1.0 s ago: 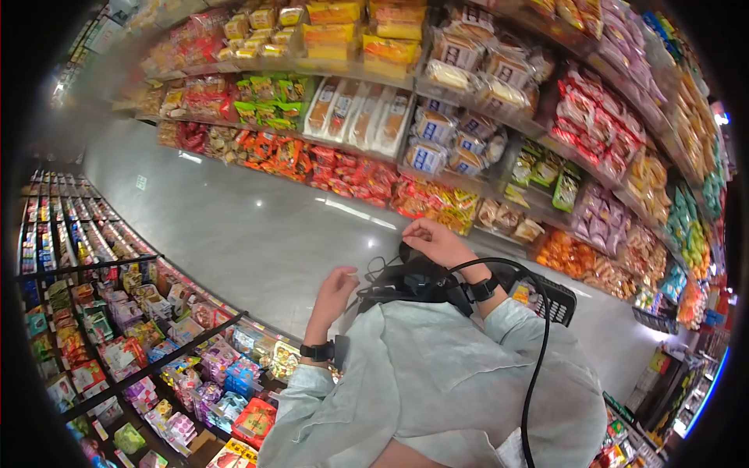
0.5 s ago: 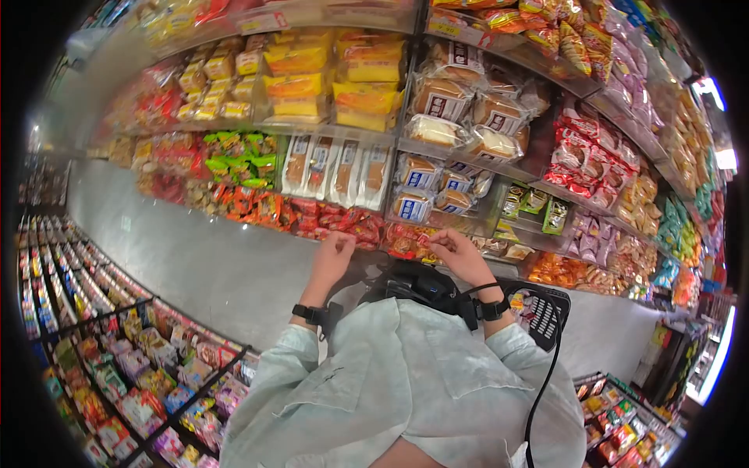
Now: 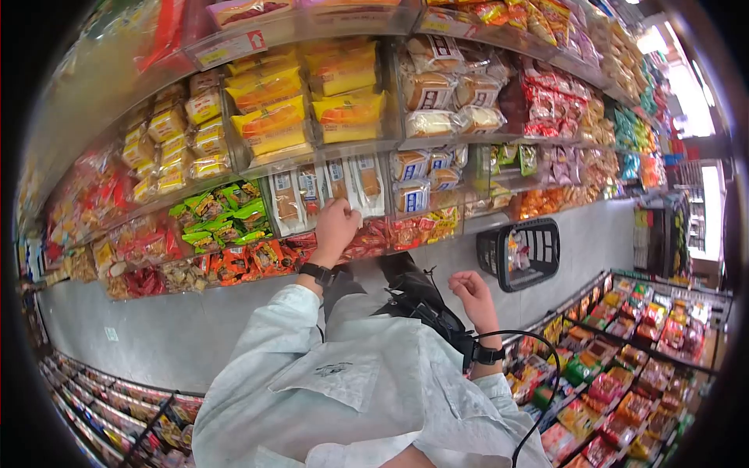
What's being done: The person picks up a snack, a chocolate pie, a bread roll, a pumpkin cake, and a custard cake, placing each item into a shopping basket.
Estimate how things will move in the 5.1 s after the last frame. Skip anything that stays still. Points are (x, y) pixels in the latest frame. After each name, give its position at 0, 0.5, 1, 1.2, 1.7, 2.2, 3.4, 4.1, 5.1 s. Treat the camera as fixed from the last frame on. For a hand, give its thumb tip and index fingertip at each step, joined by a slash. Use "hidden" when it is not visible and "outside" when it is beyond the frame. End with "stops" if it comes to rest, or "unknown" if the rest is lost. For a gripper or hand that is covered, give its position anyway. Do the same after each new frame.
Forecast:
long bread roll in white and clear wrapper: (339, 185) (453, 293) (539, 353) (550, 365) (573, 357) (592, 316) (604, 273) hidden hidden
left hand: (353, 211)/(345, 214) (443, 331)/(442, 325) (510, 388)/(517, 387) (533, 380)/(544, 373) (558, 363)/(560, 352) (585, 313)/(583, 305) (591, 277)/(588, 272) (544, 242)/(538, 238) (579, 174)/(573, 165)
right hand: (454, 283)/(454, 278) (470, 315)/(458, 305) (522, 360)/(523, 341) (541, 373)/(544, 357) (568, 362)/(570, 351) (593, 320)/(586, 315) (608, 288)/(604, 285) (592, 259)/(588, 256) (601, 166)/(599, 160)

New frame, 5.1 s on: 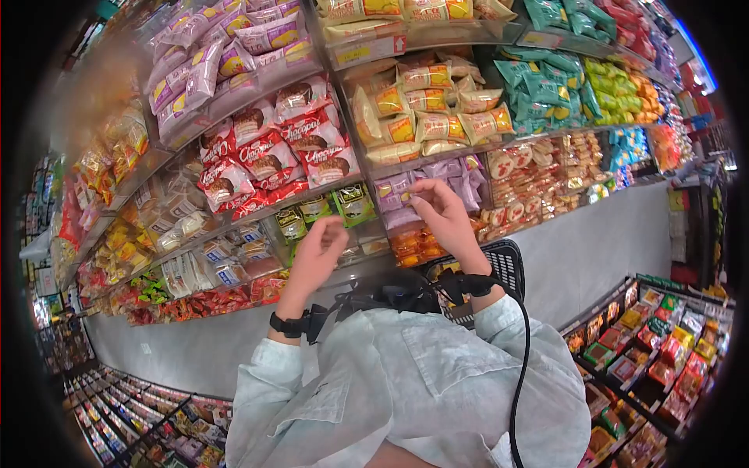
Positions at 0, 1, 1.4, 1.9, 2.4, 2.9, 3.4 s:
small cake in pale yellow packet: (442, 143) (361, 274) (375, 328) (393, 360) (419, 385) (481, 340) (481, 340)
left hand: (344, 238)/(341, 222) (327, 286)/(323, 247) (332, 347)/(342, 332) (368, 391)/(373, 383) (422, 427)/(424, 419) (471, 405)/(477, 383) (484, 394)/(485, 387)
right hand: (415, 203)/(409, 193) (370, 305)/(370, 291) (356, 369)/(368, 354) (387, 410)/(398, 400) (435, 437)/(443, 429) (483, 423)/(492, 412) (507, 421)/(510, 412)

